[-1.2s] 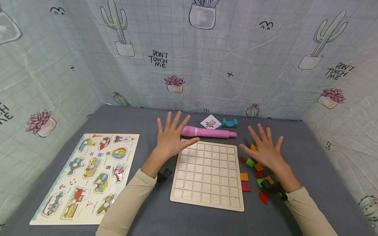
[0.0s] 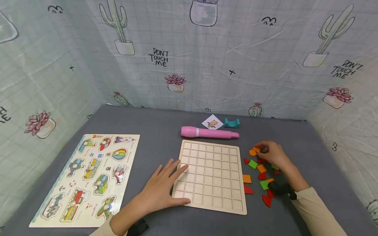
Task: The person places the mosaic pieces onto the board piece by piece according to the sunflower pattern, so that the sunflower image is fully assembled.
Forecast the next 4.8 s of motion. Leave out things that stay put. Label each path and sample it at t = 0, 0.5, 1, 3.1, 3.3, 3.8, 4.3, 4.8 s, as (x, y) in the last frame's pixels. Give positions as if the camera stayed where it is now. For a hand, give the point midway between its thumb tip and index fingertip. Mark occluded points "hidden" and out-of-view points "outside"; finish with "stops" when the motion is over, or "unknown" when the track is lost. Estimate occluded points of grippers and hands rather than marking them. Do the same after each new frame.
orange square mosaic tile: (256, 149) (256, 149) (255, 149) (210, 155) stops
left hand: (187, 183) (180, 191) (179, 190) unknown
right hand: (255, 152) (255, 151) (254, 150) (208, 157) (208, 156) (209, 155) (219, 155) (234, 157)

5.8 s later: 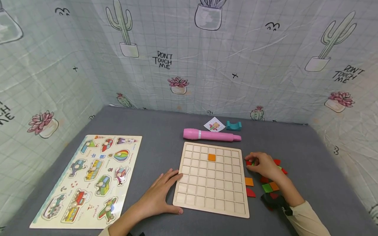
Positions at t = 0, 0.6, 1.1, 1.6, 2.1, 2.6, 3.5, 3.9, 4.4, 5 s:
red triangle mosaic tile: (248, 163) (243, 159) (234, 159) (227, 159) (220, 158) stops
right hand: (245, 165) (240, 161) (230, 160) (223, 162) (216, 160) (217, 160) (223, 158) (235, 158) (249, 158) (260, 160)

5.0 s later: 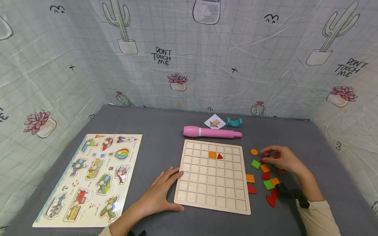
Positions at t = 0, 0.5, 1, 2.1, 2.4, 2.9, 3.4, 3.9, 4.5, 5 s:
red triangle mosaic tile: (271, 160) (271, 160) (270, 159) (245, 150) (232, 152) (218, 154) (208, 155) stops
right hand: (261, 157) (268, 161) (269, 161) (244, 152) (232, 154) (218, 156) (207, 156) (203, 156) (204, 156) (213, 156)

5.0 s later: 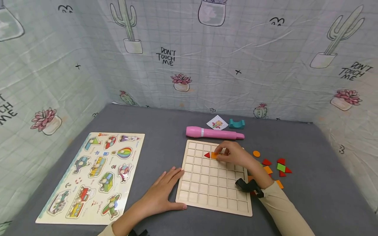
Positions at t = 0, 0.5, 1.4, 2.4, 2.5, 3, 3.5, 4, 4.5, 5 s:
orange round mosaic tile: (256, 154) (256, 154) (256, 154) (251, 153) (247, 154) (236, 157) (226, 161) (217, 164) stops
right hand: (215, 157) (230, 155) (252, 152) (246, 154) (244, 155) (233, 158) (223, 164) (214, 166) stops

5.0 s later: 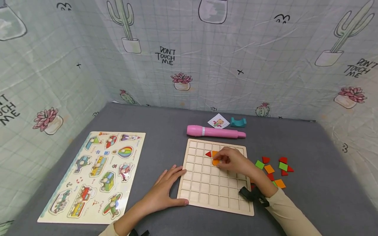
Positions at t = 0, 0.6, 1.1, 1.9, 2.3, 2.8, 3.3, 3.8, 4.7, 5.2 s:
orange square mosaic tile: (254, 179) (254, 179) (254, 179) (254, 178) (254, 177) (250, 178) (239, 173) (231, 168) (224, 164) (224, 164)
right hand: (215, 163) (230, 163) (244, 169) (253, 182) (253, 180) (247, 180) (237, 175) (229, 171) (223, 166) (223, 166)

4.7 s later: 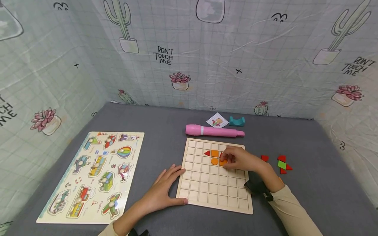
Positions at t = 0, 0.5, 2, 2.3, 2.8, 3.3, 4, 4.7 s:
orange square mosaic tile: hidden hidden (267, 168) (268, 168) (267, 168) (266, 167) (255, 164) (233, 160)
right hand: (222, 165) (222, 165) (261, 166) (266, 170) (266, 170) (264, 169) (254, 165) (230, 162)

